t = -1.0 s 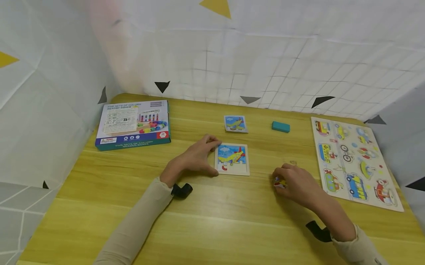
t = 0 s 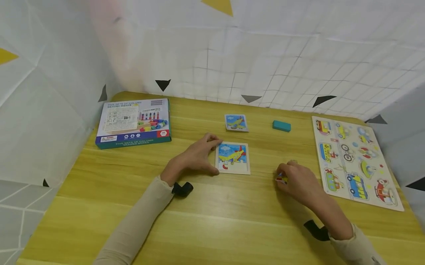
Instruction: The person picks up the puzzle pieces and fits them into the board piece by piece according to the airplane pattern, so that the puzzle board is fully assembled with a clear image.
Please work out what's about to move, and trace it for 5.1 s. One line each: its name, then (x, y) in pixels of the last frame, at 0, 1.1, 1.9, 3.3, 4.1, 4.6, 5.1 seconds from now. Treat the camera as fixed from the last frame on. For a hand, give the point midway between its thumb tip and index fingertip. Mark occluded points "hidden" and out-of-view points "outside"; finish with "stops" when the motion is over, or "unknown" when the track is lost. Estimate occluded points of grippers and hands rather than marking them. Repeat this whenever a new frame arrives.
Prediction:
red and yellow puzzle piece: (282, 178) (278, 177) (259, 171) (230, 166) stops
right hand: (282, 179) (278, 179) (260, 172) (235, 169) stops

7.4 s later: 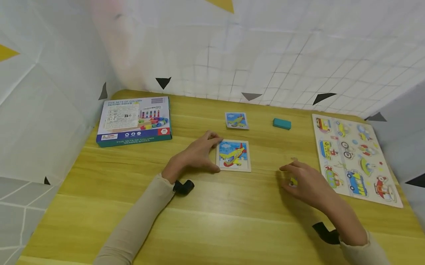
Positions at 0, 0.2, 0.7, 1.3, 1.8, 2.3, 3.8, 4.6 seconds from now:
yellow and blue puzzle piece: (294, 183) (294, 182) (294, 182) (291, 180) (278, 173) (264, 168) (242, 162) (239, 162)
right hand: (286, 178) (289, 180) (294, 184) (291, 182) (277, 174) (265, 170) (245, 166) (244, 166)

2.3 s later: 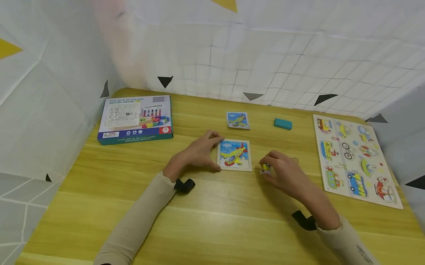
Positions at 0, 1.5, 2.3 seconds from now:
yellow and blue puzzle piece: (266, 168) (243, 162) (241, 161)
right hand: (265, 170) (246, 166) (245, 165)

